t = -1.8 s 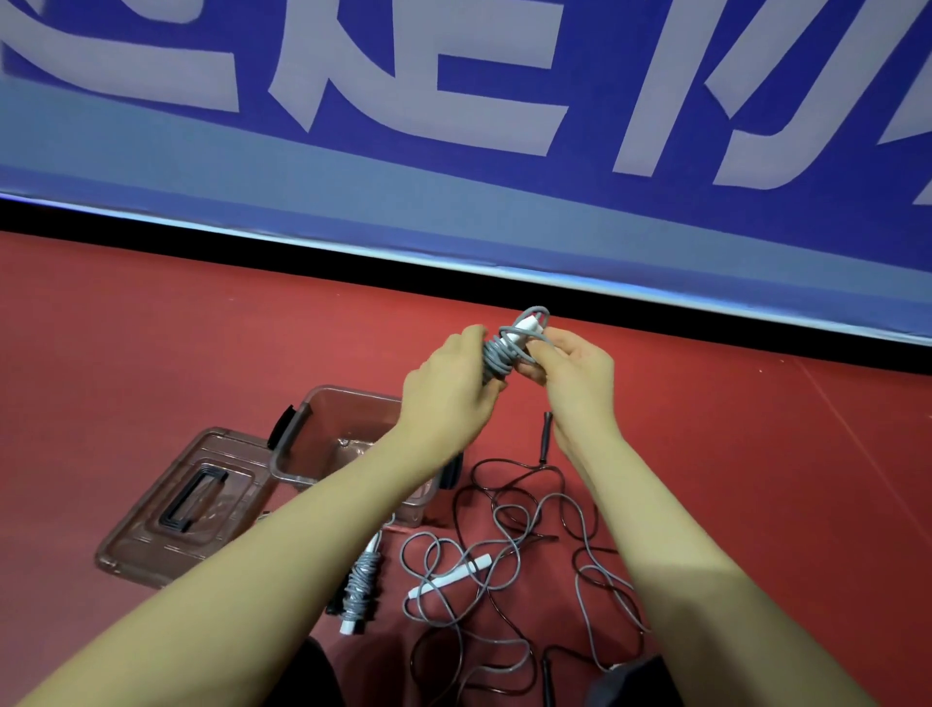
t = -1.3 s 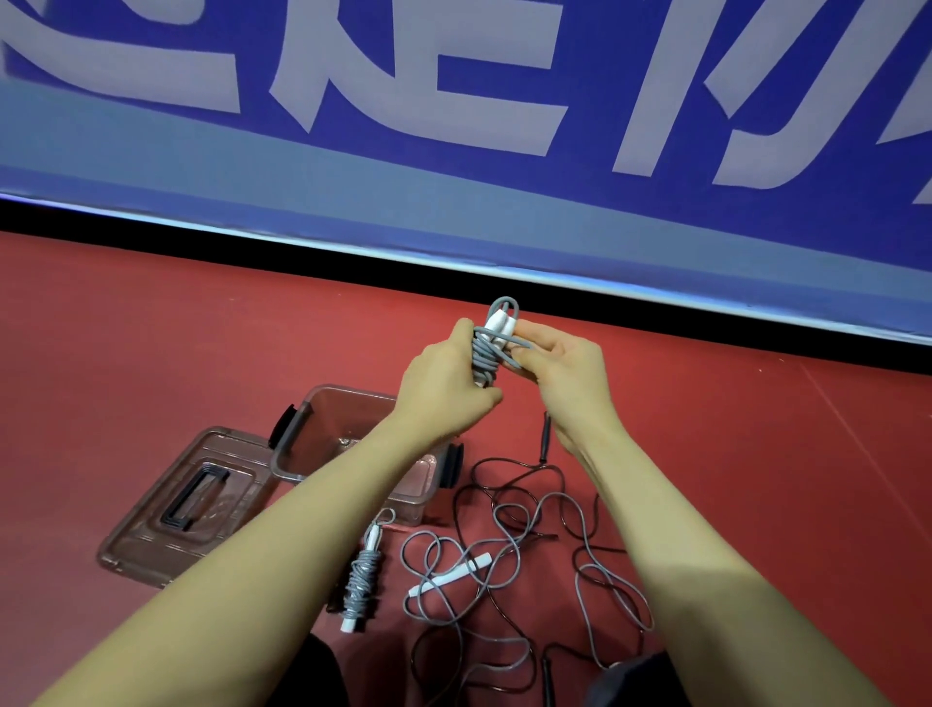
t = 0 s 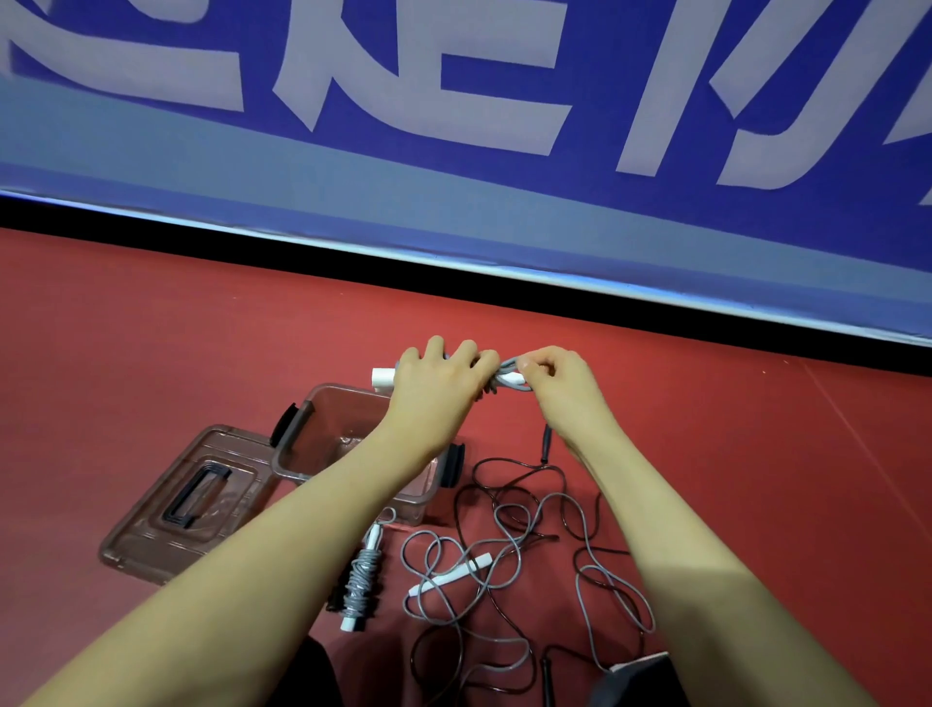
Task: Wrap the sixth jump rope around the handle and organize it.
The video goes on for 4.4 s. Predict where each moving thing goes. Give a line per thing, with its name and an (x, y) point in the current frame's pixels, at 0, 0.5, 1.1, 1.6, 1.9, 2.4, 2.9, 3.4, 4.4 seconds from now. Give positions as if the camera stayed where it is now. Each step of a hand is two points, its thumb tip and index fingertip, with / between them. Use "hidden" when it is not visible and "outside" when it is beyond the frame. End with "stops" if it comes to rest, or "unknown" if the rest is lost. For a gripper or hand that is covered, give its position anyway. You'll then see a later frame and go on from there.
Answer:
coiled gray jump rope with white handles: (459, 378) (466, 388) (480, 373) (478, 369) (478, 367) (488, 362) (478, 374) (492, 403) (449, 388)
left hand: (449, 382)/(467, 371) (467, 391)/(477, 364) (505, 357)/(508, 382) (488, 356)/(489, 384) (484, 351)/(484, 380) (511, 345)/(496, 364) (533, 353)/(497, 364) (538, 402)/(508, 387) (455, 395)/(453, 367)
right hand: (524, 356)/(510, 365) (515, 356)/(517, 378) (517, 345)/(512, 355) (514, 345)/(501, 343) (506, 355)/(497, 337) (528, 340)/(516, 328) (544, 331)/(531, 342) (570, 359)/(561, 343) (491, 349)/(476, 326)

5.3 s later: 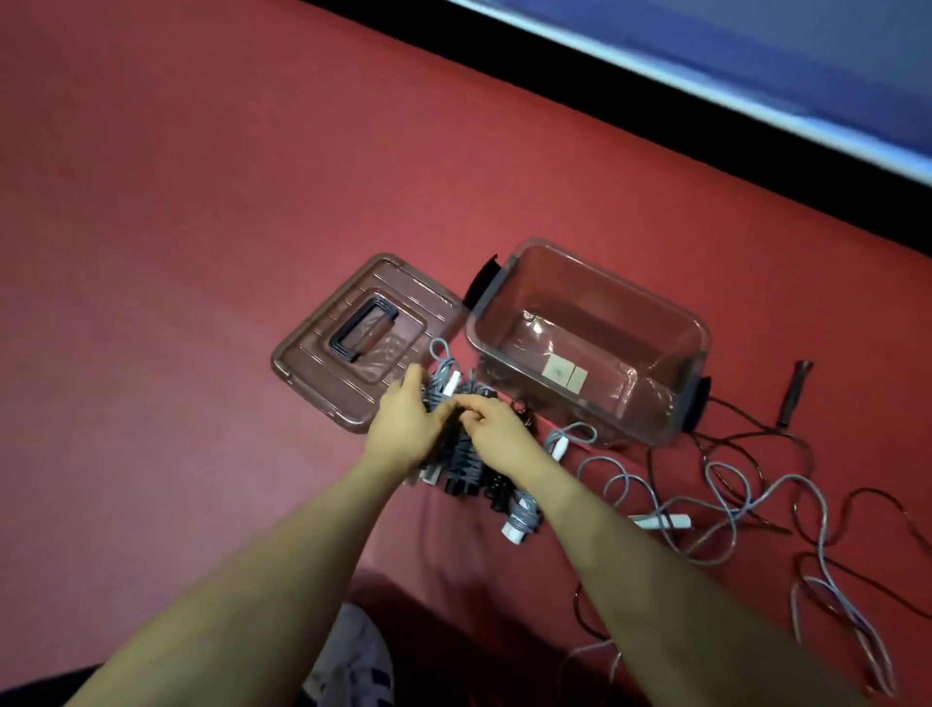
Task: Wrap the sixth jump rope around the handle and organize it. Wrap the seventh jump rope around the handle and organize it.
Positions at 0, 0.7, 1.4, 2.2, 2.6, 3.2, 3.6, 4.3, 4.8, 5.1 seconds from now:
coiled gray jump rope with white handles: (434, 401) (470, 409) stops
gray jump rope with long white handles: (706, 518) (706, 518) (716, 538) (898, 575) outside outside outside outside outside outside
left hand: (454, 395)/(428, 385) (519, 431)/(511, 438) (701, 515)/(717, 492) outside unknown
right hand: (473, 415)/(452, 398) (558, 455)/(538, 448) (729, 539)/(728, 516) outside outside outside outside outside outside outside

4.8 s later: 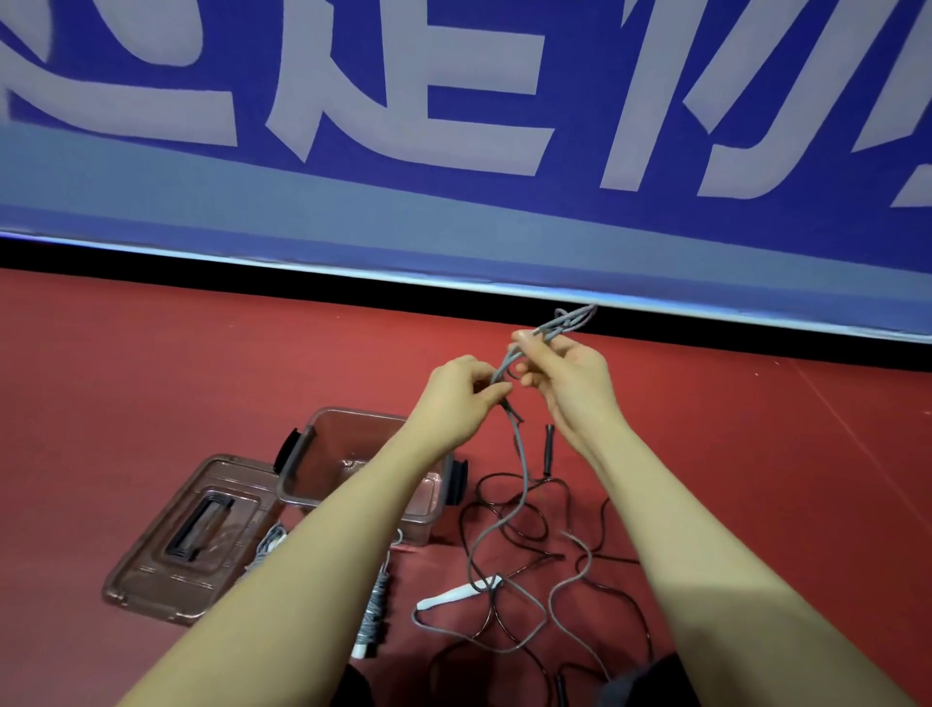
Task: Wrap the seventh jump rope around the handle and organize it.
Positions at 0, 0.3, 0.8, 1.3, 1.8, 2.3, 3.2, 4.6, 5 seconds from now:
gray jump rope with long white handles: (508, 396) (489, 402) (488, 388) (519, 395) (499, 413) (491, 407) (504, 417) (503, 425) (497, 409)
left hand: (507, 380)/(495, 395) (490, 347)/(485, 365) (483, 321)/(483, 328) (505, 410)/(489, 412) (501, 350)/(490, 372) (476, 358)/(489, 352) (515, 324)/(509, 337) (528, 324)/(530, 333) (504, 411)/(507, 401)
right hand: (516, 340)/(511, 345) (490, 420)/(489, 411) (479, 415)/(479, 414) (529, 337)/(526, 354) (500, 419)/(490, 407) (506, 371)/(504, 391) (484, 424)/(485, 424) (488, 408)/(487, 421) (519, 342)/(506, 359)

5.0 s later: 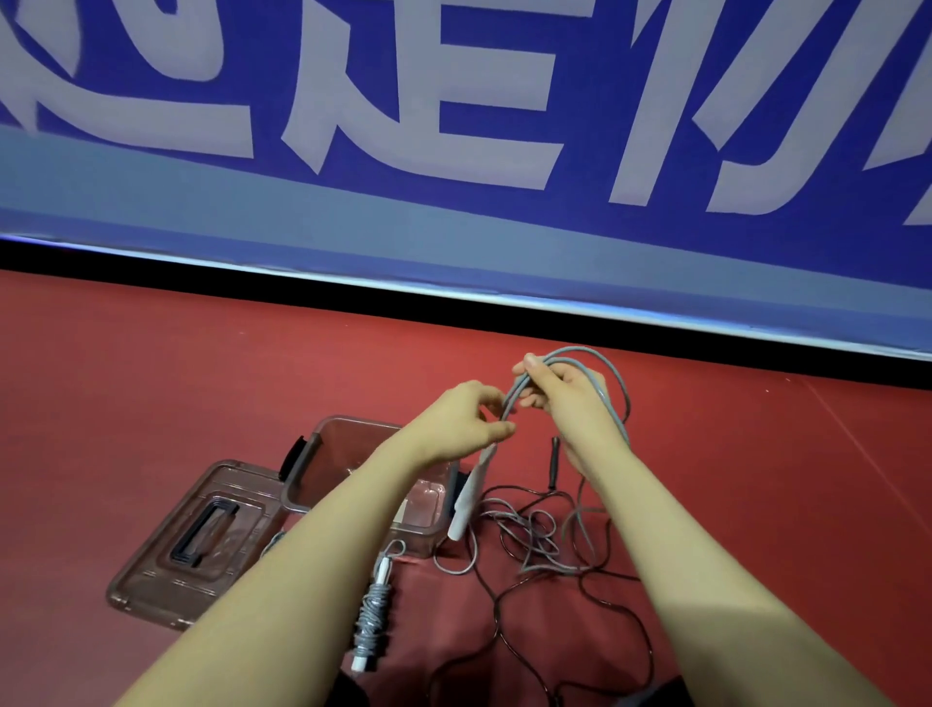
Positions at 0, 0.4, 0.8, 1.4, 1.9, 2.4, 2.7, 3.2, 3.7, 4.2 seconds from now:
gray jump rope with long white handles: (502, 423) (498, 422) (488, 429) (510, 387) (477, 374) (485, 385) (483, 377) (466, 344) (450, 348) (468, 369)
left hand: (509, 425)/(512, 414) (514, 370)/(506, 387) (520, 345)/(514, 361) (510, 427)/(486, 379) (447, 382)/(454, 367) (470, 383)/(466, 375) (472, 373)/(467, 369) (474, 323)/(470, 350) (495, 321)/(470, 321) (482, 324)/(480, 343)
right hand: (525, 356)/(512, 373) (513, 411)/(504, 388) (474, 422)/(480, 430) (510, 365)/(509, 384) (511, 368)/(511, 376) (535, 373)/(516, 354) (526, 369)/(508, 358) (506, 390)/(502, 403) (503, 364)/(493, 404) (526, 358)/(502, 397)

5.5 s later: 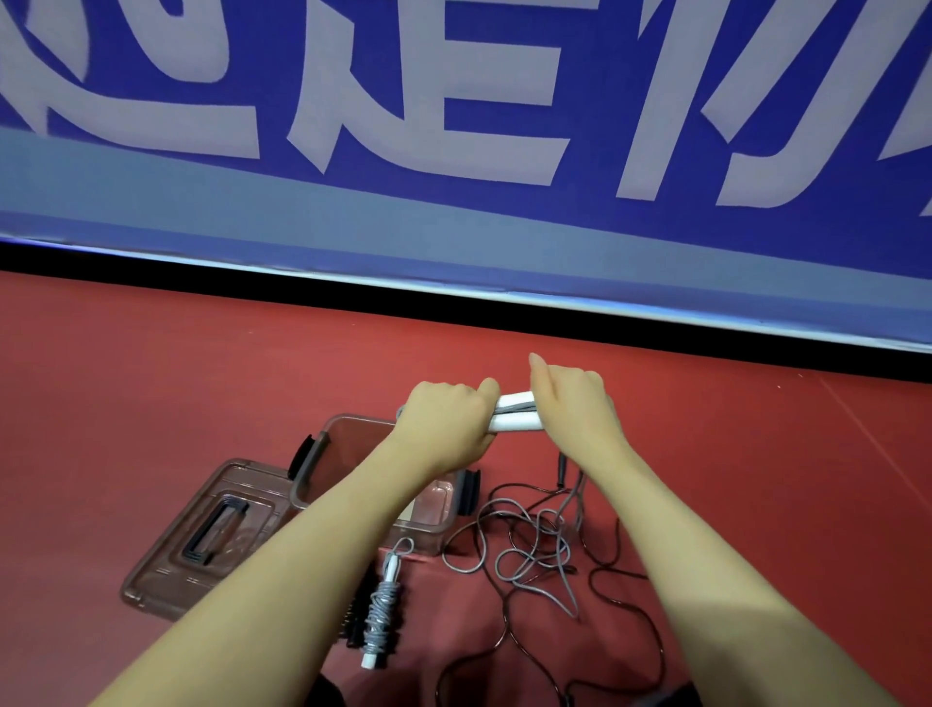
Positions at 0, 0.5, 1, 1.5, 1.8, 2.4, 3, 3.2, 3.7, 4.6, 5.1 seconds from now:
gray jump rope with long white handles: (504, 413) (483, 407) (493, 384) (471, 369) (478, 383) (514, 406) (480, 355) (478, 369) (504, 432) (482, 346) (484, 394)
left hand: (491, 405)/(483, 391) (455, 404)/(442, 390) (479, 378)/(465, 373) (446, 365)/(436, 371) (445, 381)/(441, 377) (482, 398)/(481, 392) (450, 369)/(442, 362) (440, 380)/(437, 372) (474, 407)/(474, 409) (461, 364)/(451, 355) (438, 391)/(448, 376)
right hand: (533, 354)/(544, 403) (546, 395)/(512, 367) (545, 381)/(527, 395) (514, 416)/(503, 419) (535, 364)/(521, 353) (551, 388)/(546, 386) (509, 409)/(499, 413) (519, 386)/(519, 402) (501, 385)/(538, 370) (487, 412)/(498, 422) (519, 381)/(518, 371)

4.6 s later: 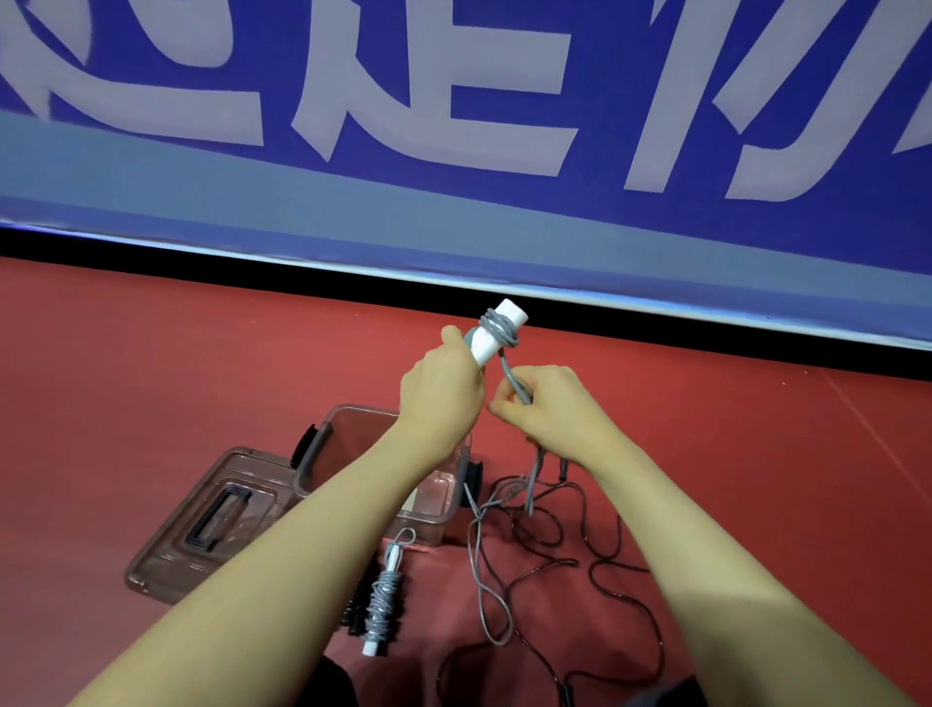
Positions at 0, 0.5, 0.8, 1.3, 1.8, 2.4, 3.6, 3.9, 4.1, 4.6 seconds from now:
gray jump rope with long white handles: (488, 337) (489, 386) (503, 415) (521, 394) (491, 343) (502, 397) (494, 339) (484, 371) (486, 397) (516, 426)
left hand: (466, 355)/(457, 345) (443, 382)/(452, 367) (466, 396)/(477, 388) (498, 391)/(499, 364) (459, 362)/(451, 338) (456, 387)/(459, 383) (475, 364)/(466, 332) (448, 388)/(447, 368) (444, 396)/(448, 387) (462, 424)/(456, 422)
right hand: (492, 404)/(504, 413) (525, 373)/(524, 363) (511, 377)/(546, 365) (545, 375)/(547, 376) (494, 408)/(513, 415) (502, 360)/(527, 368) (499, 392)/(518, 412) (502, 405)/(508, 419) (509, 379)/(492, 373) (511, 371)/(543, 400)

